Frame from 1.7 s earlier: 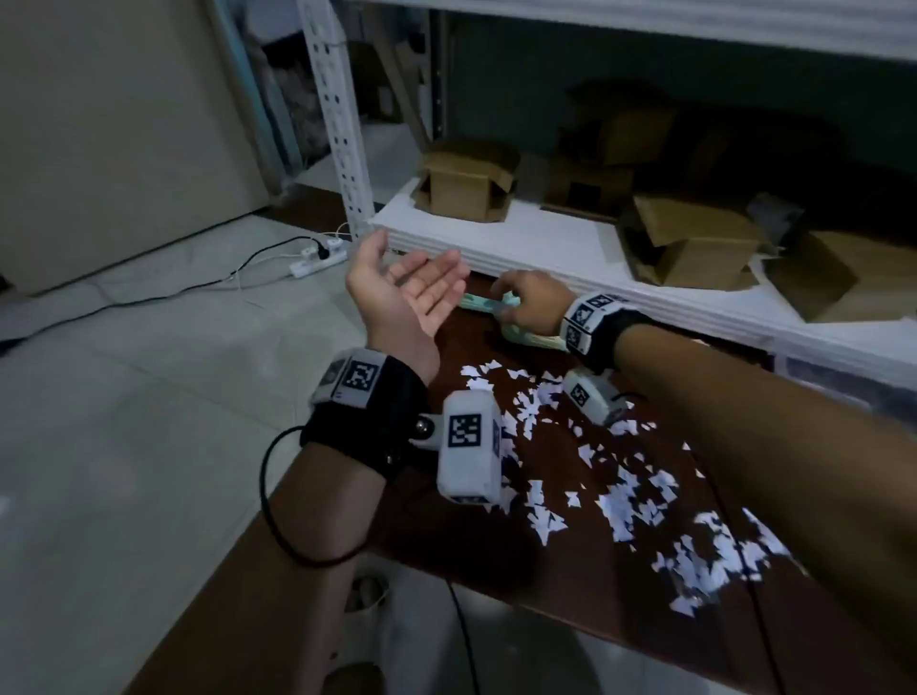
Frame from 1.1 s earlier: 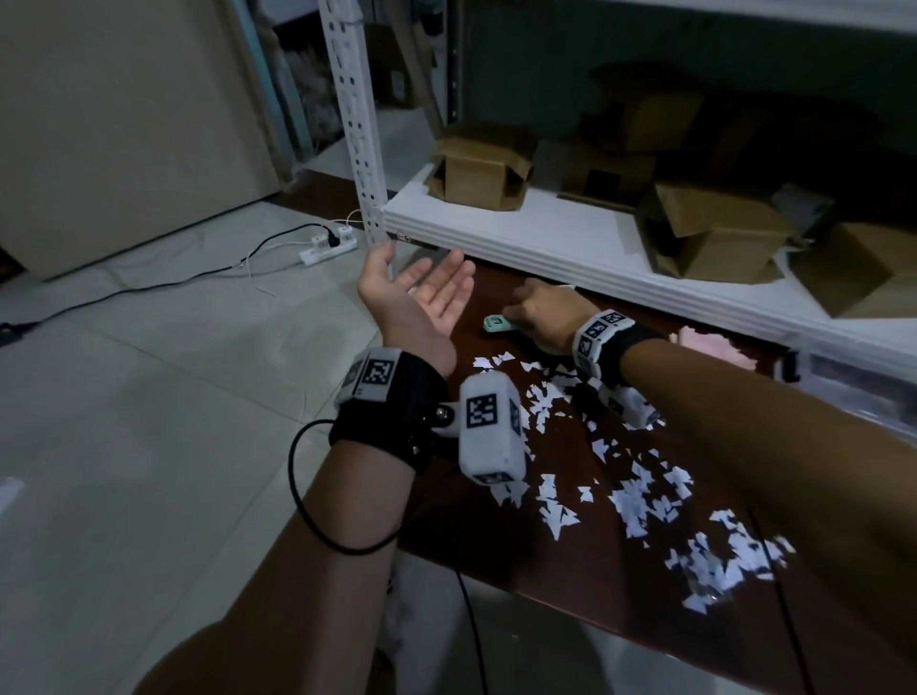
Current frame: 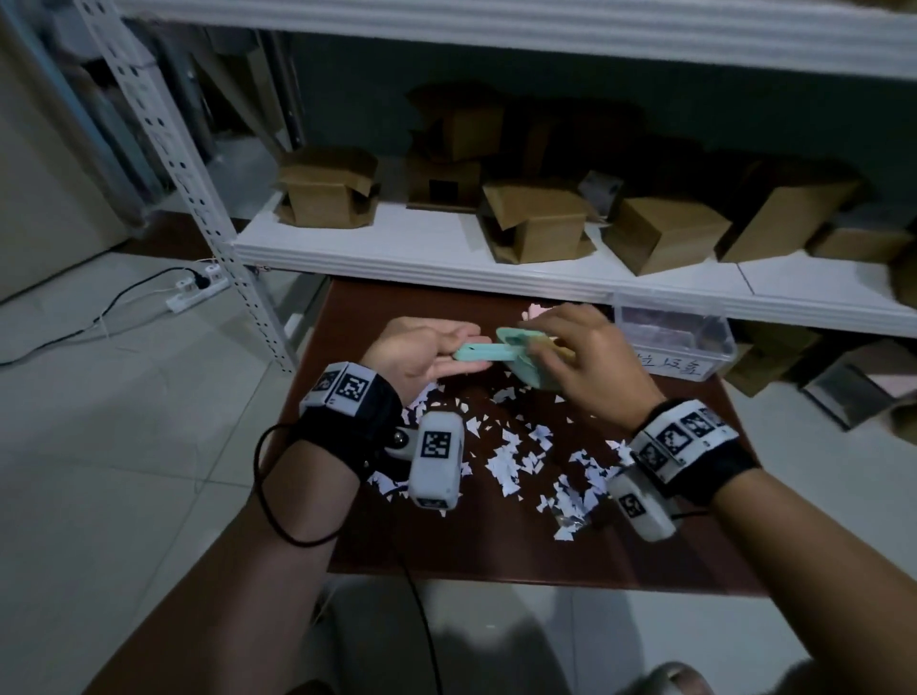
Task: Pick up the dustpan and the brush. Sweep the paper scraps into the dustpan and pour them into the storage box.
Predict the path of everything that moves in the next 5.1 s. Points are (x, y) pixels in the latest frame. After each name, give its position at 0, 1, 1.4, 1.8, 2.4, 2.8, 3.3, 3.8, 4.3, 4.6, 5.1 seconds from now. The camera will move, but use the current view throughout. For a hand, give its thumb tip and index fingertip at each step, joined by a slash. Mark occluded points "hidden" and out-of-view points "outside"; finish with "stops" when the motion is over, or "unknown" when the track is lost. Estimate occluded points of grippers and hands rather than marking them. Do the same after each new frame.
mint green dustpan: (516, 357) (526, 337) (468, 321) (474, 324) (448, 322) (459, 336) (461, 363) (464, 393) (460, 397) (463, 400) (465, 406)
mint green brush with yellow bristles: (521, 344) (537, 313) (609, 295) (593, 310) (593, 300) (629, 358) (616, 353) (540, 385) (608, 381) (616, 412) (604, 404)
left hand: (465, 343)/(477, 339) (467, 333)/(480, 318) (406, 319)/(422, 317) (403, 318)/(425, 315) (413, 333)/(412, 322) (404, 330)/(405, 324) (408, 342)/(408, 338) (417, 367)/(419, 364) (417, 377)/(416, 369) (418, 383)/(412, 378) (420, 382)/(412, 379)
right hand: (534, 344)/(524, 323) (549, 334)/(552, 323) (604, 294)/(613, 290) (585, 312)/(631, 268) (643, 296)/(606, 297) (632, 336)/(642, 323) (604, 353)/(616, 365) (531, 362)/(542, 382) (590, 343)/(609, 365) (592, 330)/(619, 369) (588, 348)/(602, 361)

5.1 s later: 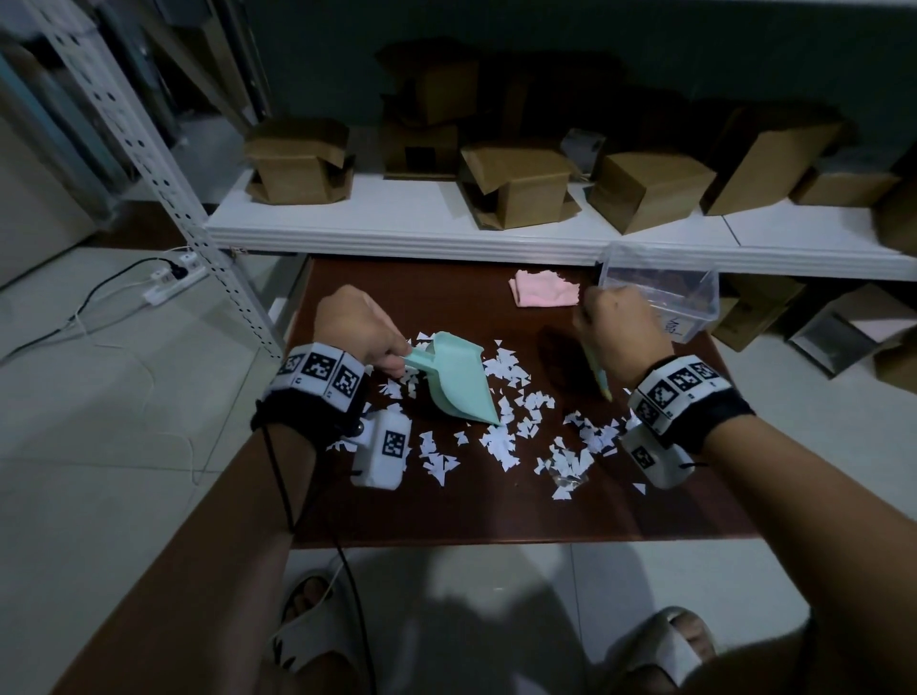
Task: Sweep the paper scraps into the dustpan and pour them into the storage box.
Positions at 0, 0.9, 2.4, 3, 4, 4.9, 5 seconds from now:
mint green dustpan: (456, 375) (474, 375) (659, 297) (673, 288) (682, 281) (476, 307) (464, 328)
mint green brush with yellow bristles: (595, 364) (530, 320) (614, 367) (621, 359) (607, 348) (696, 345) (714, 363)
left hand: (409, 354)/(400, 352) (424, 368)/(415, 364) (605, 283)/(598, 284) (645, 255)/(628, 262) (664, 237)/(642, 255) (393, 298)/(400, 296) (379, 311)/(388, 308)
right hand: (576, 309)/(590, 322) (572, 270)/(561, 306) (661, 372)/(654, 374) (662, 369)/(655, 371) (648, 358)/(639, 362) (740, 303)/(747, 311) (732, 316)/(747, 316)

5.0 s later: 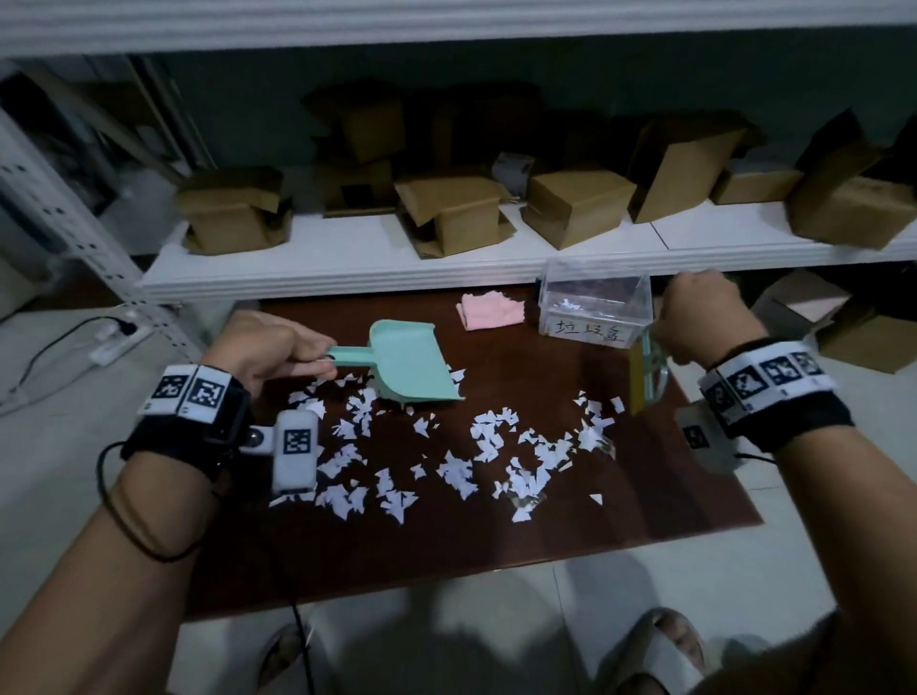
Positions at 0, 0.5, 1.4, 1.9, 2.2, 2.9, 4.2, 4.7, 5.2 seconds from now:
mint green dustpan: (407, 361) (395, 409) (431, 410) (438, 413) (436, 412) (455, 376) (588, 307) (602, 302) (604, 289)
mint green brush with yellow bristles: (648, 368) (579, 401) (547, 383) (492, 410) (466, 399) (534, 341) (575, 423) stops
left hand: (318, 356)/(326, 352) (339, 383)/(325, 382) (388, 392)/(362, 391) (392, 394)/(366, 390) (383, 393)/(366, 392) (385, 374)/(384, 376) (527, 298)/(523, 298) (566, 291)/(553, 290) (570, 268)/(556, 275)
right hand: (658, 322)/(671, 321) (566, 356)/(571, 347) (548, 342)/(557, 336) (476, 365)/(481, 371) (462, 347)/(467, 361) (561, 288)/(555, 308) (566, 351)/(574, 362) (571, 349)/(581, 359) (563, 350)/(572, 358)

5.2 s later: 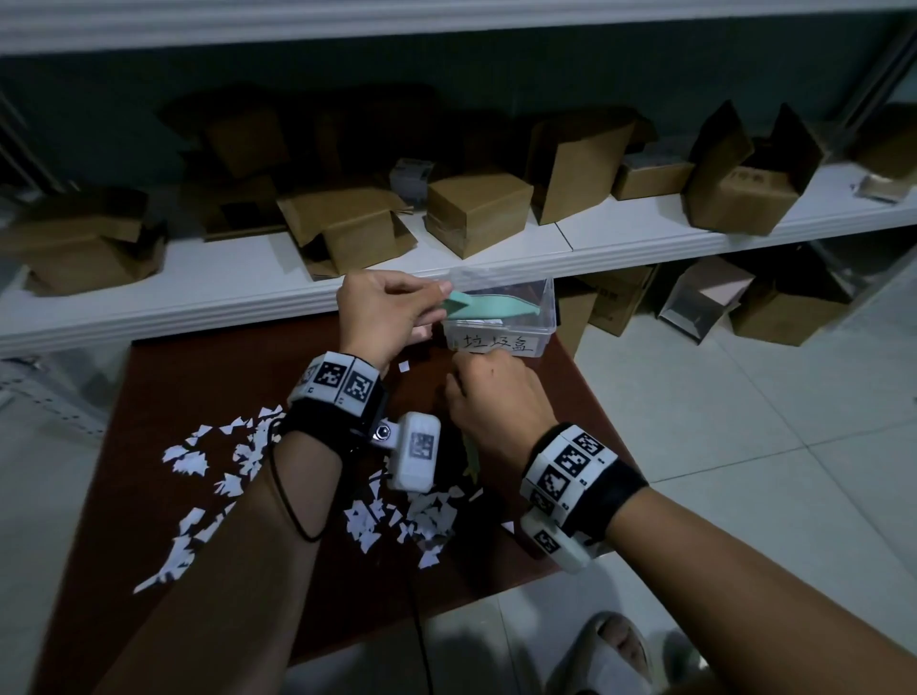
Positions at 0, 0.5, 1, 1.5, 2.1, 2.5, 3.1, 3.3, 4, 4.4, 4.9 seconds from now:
mint green dustpan: (490, 305) (486, 304) (353, 313) (181, 317) (120, 338) (120, 330) (204, 301) (212, 298) (172, 310) (189, 304) (219, 307)
mint green brush with yellow bristles: (470, 451) (461, 435) (463, 421) (241, 421) (162, 458) (228, 443) (379, 421) (353, 399) (337, 388) (399, 395) (398, 362)
left hand: (451, 286)/(440, 293) (431, 291)/(426, 293) (250, 323)/(255, 315) (42, 351)/(56, 347) outside outside (71, 341)/(86, 333) (83, 340)/(100, 331) (40, 356)/(59, 347) (58, 349)/(75, 340) (97, 344)/(108, 337)
right hand: (451, 376)/(463, 383) (448, 365)/(461, 377) (450, 377)/(467, 376) (281, 380)/(280, 386) (199, 414)/(201, 432) (257, 394)/(267, 419) (395, 372)/(416, 384) (392, 353)/(394, 377) (374, 355)/(373, 385) (446, 366)/(440, 392) (428, 320)/(432, 341)

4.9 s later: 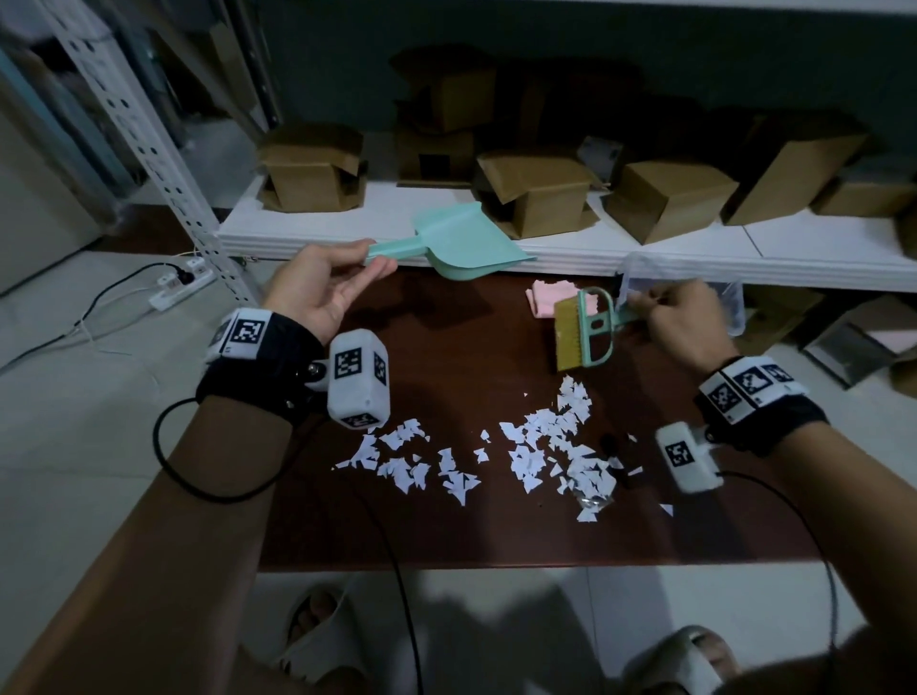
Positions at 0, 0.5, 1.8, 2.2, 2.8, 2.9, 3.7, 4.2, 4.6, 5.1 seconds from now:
mint green dustpan: (464, 242) (460, 244) (446, 245) (437, 241) (395, 242) (392, 243) (420, 246) (452, 248) (452, 251) (469, 263)
mint green brush with yellow bristles: (587, 328) (561, 333) (520, 395) (518, 397) (365, 412) (350, 435) (476, 417) (499, 399) (439, 468) (521, 447)
left hand: (366, 254)/(375, 250) (364, 254)/(374, 251) (348, 254)/(357, 251) (338, 253)/(348, 248) (289, 259)/(300, 255) (288, 261)/(301, 256) (318, 259)/(327, 257) (352, 257)/(362, 254) (355, 257)/(365, 254) (374, 263)/(380, 260)
right hand: (632, 295)/(629, 315) (586, 330)/(588, 333) (515, 372)/(519, 376) (511, 370)/(525, 377) (410, 364)/(402, 387) (392, 382)/(387, 410) (499, 368)/(509, 384) (524, 348)/(530, 376) (467, 415)/(473, 443) (539, 389)/(551, 413)

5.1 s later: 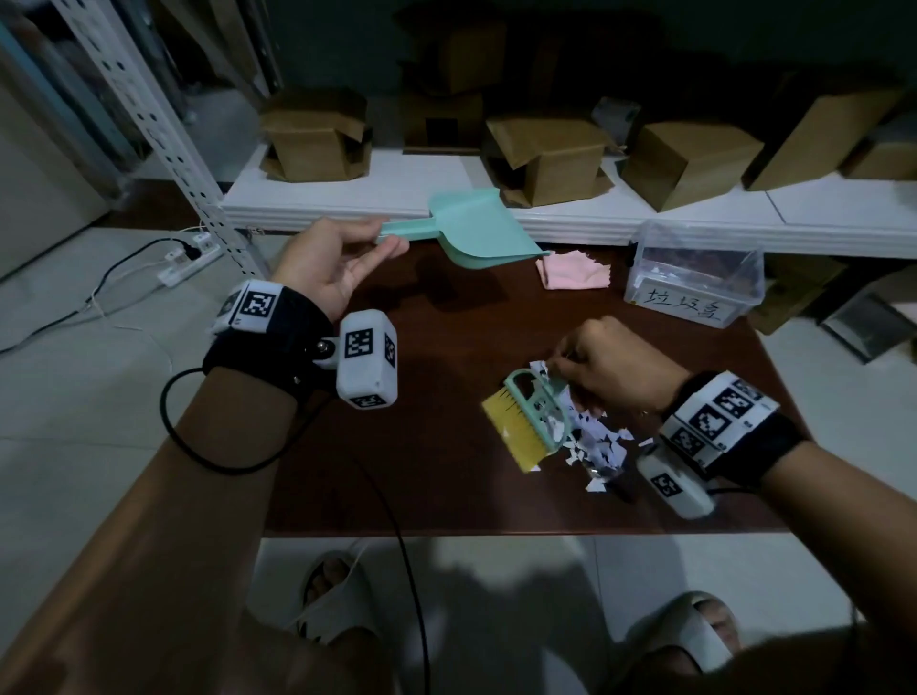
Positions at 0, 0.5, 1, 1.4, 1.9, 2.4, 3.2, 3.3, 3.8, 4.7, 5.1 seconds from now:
mint green dustpan: (477, 229) (481, 246) (454, 361) (454, 379) (506, 384) (500, 383) (556, 294) (576, 286) (616, 279) (692, 268) (738, 264)
mint green brush with yellow bristles: (530, 417) (572, 355) (654, 363) (627, 379) (559, 379) (546, 366) (637, 342) (637, 355) (688, 359) hidden hidden
left hand: (379, 230)/(386, 227) (382, 244)/(393, 242) (365, 323)/(377, 321) (396, 348)/(380, 347) (448, 359)/(429, 354) (435, 368)/(438, 371) (465, 311)/(482, 310) (485, 300)/(500, 300) (523, 280)/(536, 283) (646, 249)/(632, 259) (712, 208)/(701, 233)
right hand: (549, 359)/(560, 382) (609, 298)/(613, 327) (646, 311)/(666, 318) (594, 316)/(611, 331) (550, 318)/(567, 347) (558, 305)/(566, 337) (650, 295)/(654, 320) (643, 306)/(646, 329) (706, 316)/(711, 347) (661, 359)/(663, 357) (655, 363)/(660, 355)

